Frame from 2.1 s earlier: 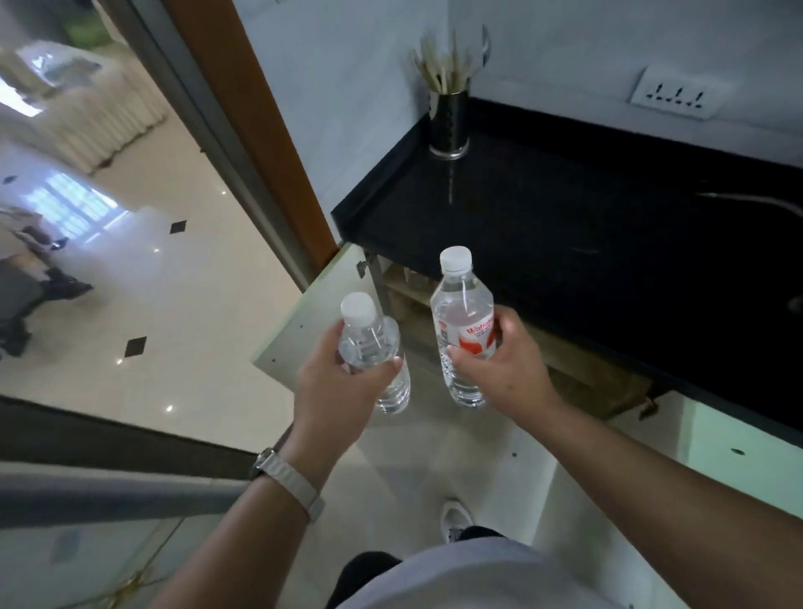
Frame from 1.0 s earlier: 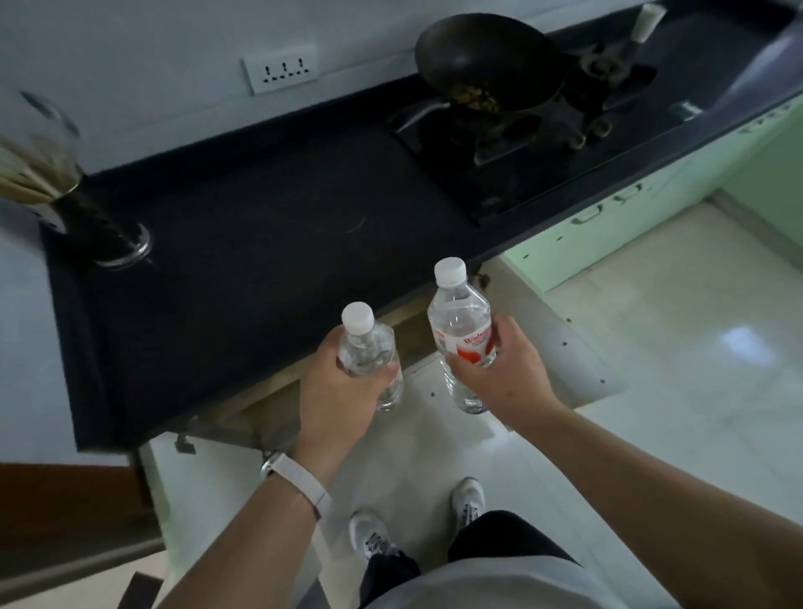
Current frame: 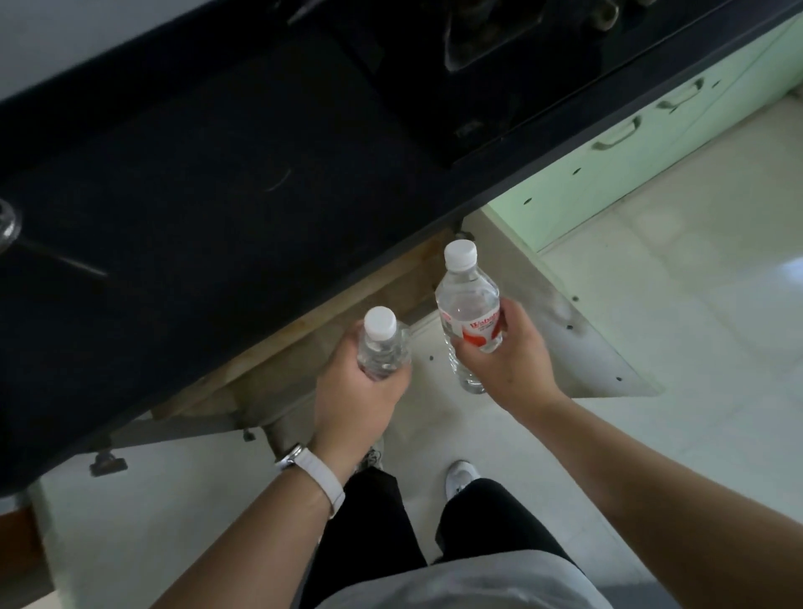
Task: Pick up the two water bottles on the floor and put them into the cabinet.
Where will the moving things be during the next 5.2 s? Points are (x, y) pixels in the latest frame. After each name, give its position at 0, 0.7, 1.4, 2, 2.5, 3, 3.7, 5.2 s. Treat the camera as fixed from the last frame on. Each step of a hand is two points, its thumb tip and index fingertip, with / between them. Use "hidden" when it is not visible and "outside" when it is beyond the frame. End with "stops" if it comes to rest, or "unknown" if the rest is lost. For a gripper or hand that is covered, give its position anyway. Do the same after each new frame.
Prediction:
clear water bottle with red and white label: (383, 352) (388, 338) (367, 281) (363, 253) (362, 244) (363, 216) stops
clear water bottle with red and white label: (469, 319) (429, 311) (415, 252) (401, 230) (400, 221) (396, 195) (397, 205) (398, 207)
clear water bottle with red and white label: hidden (315, 249) (315, 249) (315, 249) (315, 249) (315, 249) (315, 249) (324, 227)
left hand: (413, 366)/(391, 338) (404, 341)/(389, 329) (380, 270)/(363, 257) (380, 245)/(348, 229) (382, 262)/(353, 241) (383, 239)/(352, 225) (367, 270)/(356, 254) (305, 259)/(274, 251)
right hand: (453, 341)/(479, 313) (418, 322)/(429, 313) (402, 272)/(420, 251) (390, 250)/(408, 227) (393, 261)/(409, 236) (388, 234)/(407, 208) (387, 247)/(407, 222) (318, 260)/(334, 231)

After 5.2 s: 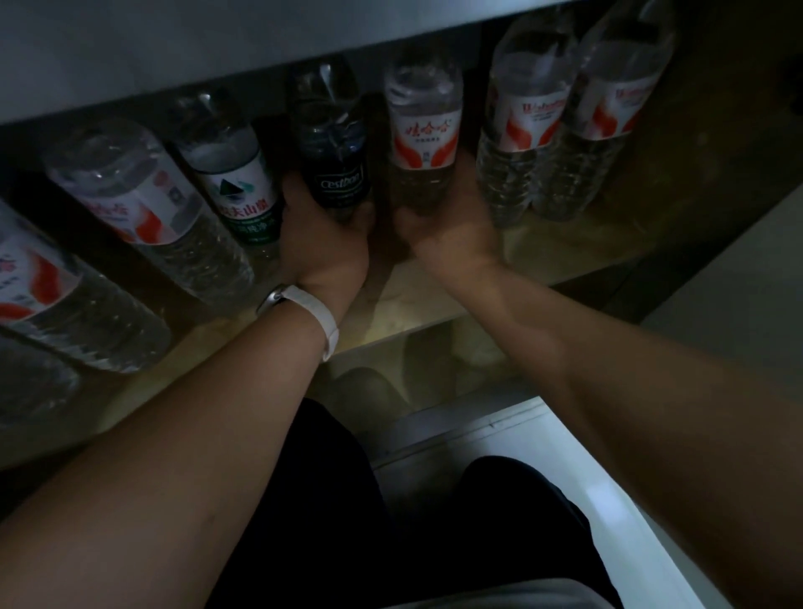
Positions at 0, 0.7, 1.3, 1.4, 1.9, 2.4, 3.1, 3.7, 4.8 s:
clear water bottle with red and white label: (424, 132) (441, 135) (443, 138) (445, 150) stops
water bottle with dark green label: (331, 151) (350, 168) (360, 172) stops
water bottle with white and green label: (230, 182) (230, 182) (230, 182) (230, 182) (230, 182) (244, 179) (272, 201) (264, 201) (267, 194)
clear water bottle with red and white label: (153, 213) (153, 213) (153, 213) (153, 213) (163, 212) (165, 207) stops
clear water bottle with red and white label: (60, 295) (60, 295) (60, 295) (60, 295) (60, 295) (60, 295) (60, 295) (60, 295) (6, 272)
clear water bottle with red and white label: (28, 380) (28, 380) (28, 380) (28, 380) (28, 380) (28, 380) (28, 380) (28, 380) outside
left hand: (364, 201)/(307, 171) (393, 217)/(324, 194) (344, 252)/(302, 218) (303, 278)/(276, 251) (217, 260)/(145, 237) (219, 249)/(153, 239) (221, 254)/(147, 241) (229, 265)/(156, 243) (4, 364)/outside
right hand: (391, 204)/(438, 155) (413, 206)/(449, 155) (409, 215)/(469, 139) (408, 225)/(465, 152) (251, 255)/(282, 192) (224, 231)/(264, 189) (259, 253)/(294, 211) (248, 266)/(285, 203) (49, 349)/(85, 283)

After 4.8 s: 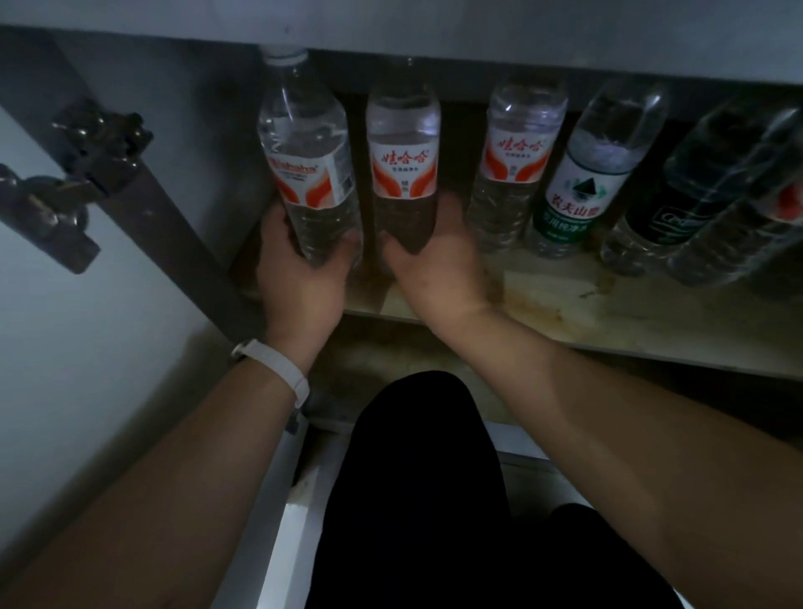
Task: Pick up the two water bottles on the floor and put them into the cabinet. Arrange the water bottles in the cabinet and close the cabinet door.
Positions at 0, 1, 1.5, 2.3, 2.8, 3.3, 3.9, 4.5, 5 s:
clear water bottle with red and white label: (404, 166) (420, 149) (418, 147) (463, 161) hidden hidden hidden hidden hidden
clear water bottle with red and white label: (310, 170) (336, 145) (336, 144) (391, 155) hidden hidden hidden hidden hidden
pale green cabinet door: (88, 358) (88, 358) (88, 358) (88, 358) (88, 358) (88, 358) (11, 555) (19, 564) (215, 473)
left hand: (354, 230)/(300, 197) (374, 195)/(318, 163) (377, 190)/(323, 160) (558, 342)/(547, 288) outside unknown
right hand: (381, 233)/(418, 194) (395, 203)/(442, 166) (389, 206)/(436, 164) (622, 337)/(619, 291) outside unknown

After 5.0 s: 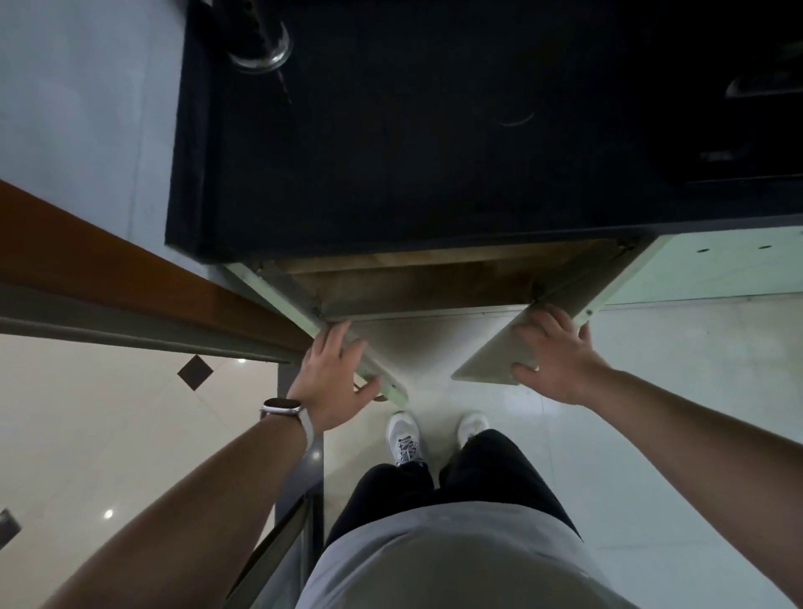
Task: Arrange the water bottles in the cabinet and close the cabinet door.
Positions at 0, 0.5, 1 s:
pale green cabinet door: (320, 337) (330, 330) (323, 292)
pale green cabinet door: (558, 316) (552, 300) (551, 273)
left hand: (379, 376)/(364, 343) (395, 375)/(383, 310) (415, 267)/(406, 220)
right hand: (513, 366)/(514, 329) (508, 336)/(508, 277) (490, 264)/(495, 210)

